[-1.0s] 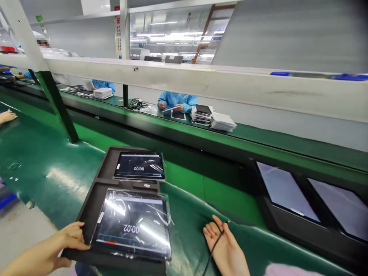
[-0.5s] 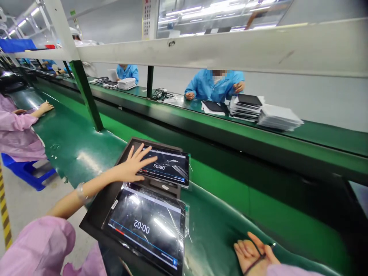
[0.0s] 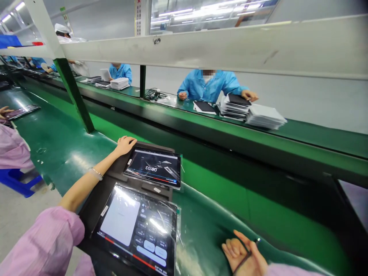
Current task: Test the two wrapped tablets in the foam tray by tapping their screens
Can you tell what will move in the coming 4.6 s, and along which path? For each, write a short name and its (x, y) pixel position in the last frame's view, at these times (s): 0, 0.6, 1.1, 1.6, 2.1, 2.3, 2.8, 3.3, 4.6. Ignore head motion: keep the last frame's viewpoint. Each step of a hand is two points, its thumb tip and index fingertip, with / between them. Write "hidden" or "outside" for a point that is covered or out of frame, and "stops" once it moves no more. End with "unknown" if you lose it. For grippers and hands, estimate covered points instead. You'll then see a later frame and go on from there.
black charging cable: (242, 261) (233, 271) outside outside outside outside outside outside outside
left hand: (137, 141)/(137, 139) (152, 184)/(157, 178) (145, 243)/(167, 203) outside/(167, 238) (139, 270)/(165, 218) (149, 226)/(161, 199) outside/(185, 227) outside/(196, 263) (141, 171)/(139, 158)
right hand: (245, 239)/(236, 231) (246, 240)/(233, 233) (247, 243)/(233, 235) (247, 243)/(233, 235) (247, 243)/(233, 235) (246, 242)/(232, 234) (246, 242)/(232, 235) (247, 243)/(231, 235) (244, 247)/(226, 234)

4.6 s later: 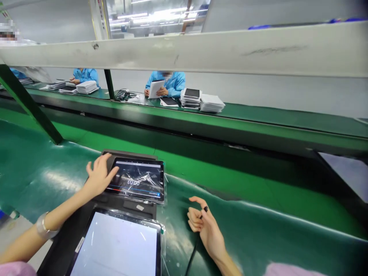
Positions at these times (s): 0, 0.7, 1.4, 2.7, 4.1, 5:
black charging cable: (195, 244) (187, 212) (186, 212) (188, 209) (193, 224) (192, 270)
left hand: (116, 169)/(112, 158) (117, 165)/(118, 159) (118, 167)/(120, 159) (118, 164)/(119, 155) (174, 191)/(173, 183) (119, 185)/(122, 172)
right hand: (200, 205)/(190, 201) (178, 175)/(175, 174) (175, 174)/(172, 178) (188, 169)/(179, 172) (184, 184)/(177, 184) (178, 260)/(175, 258)

